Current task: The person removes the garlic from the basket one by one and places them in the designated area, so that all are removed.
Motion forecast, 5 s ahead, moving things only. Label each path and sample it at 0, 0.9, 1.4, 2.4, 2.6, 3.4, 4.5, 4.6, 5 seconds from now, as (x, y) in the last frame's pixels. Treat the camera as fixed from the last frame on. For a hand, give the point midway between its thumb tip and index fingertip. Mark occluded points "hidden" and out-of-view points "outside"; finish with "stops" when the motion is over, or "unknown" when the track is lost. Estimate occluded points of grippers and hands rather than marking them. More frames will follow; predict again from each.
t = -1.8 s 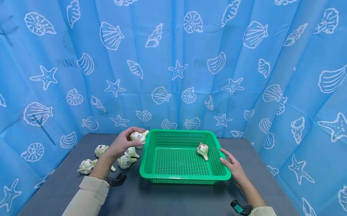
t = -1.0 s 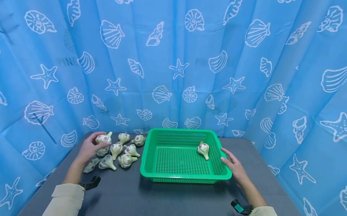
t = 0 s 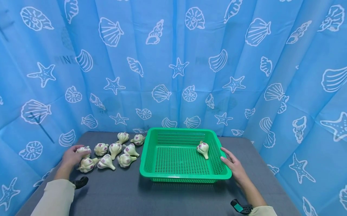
left hand: (88, 149) (91, 151) (91, 149) (89, 149) (89, 148) (91, 136) (142, 118) (148, 119) (162, 119)

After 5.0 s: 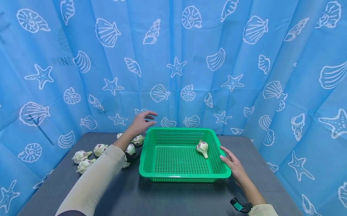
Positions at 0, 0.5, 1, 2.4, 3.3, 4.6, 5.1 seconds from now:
white garlic bulb: (202, 148) (202, 148) (202, 148) (202, 148) (196, 159) (181, 138) (158, 133)
left hand: (160, 119) (177, 120) (193, 128) (206, 148) (204, 162) (190, 139) (165, 131)

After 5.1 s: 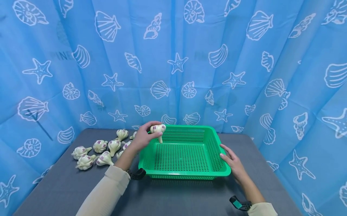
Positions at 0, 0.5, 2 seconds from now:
white garlic bulb: (158, 130) (129, 135) (60, 161)
left hand: (165, 129) (135, 132) (59, 157)

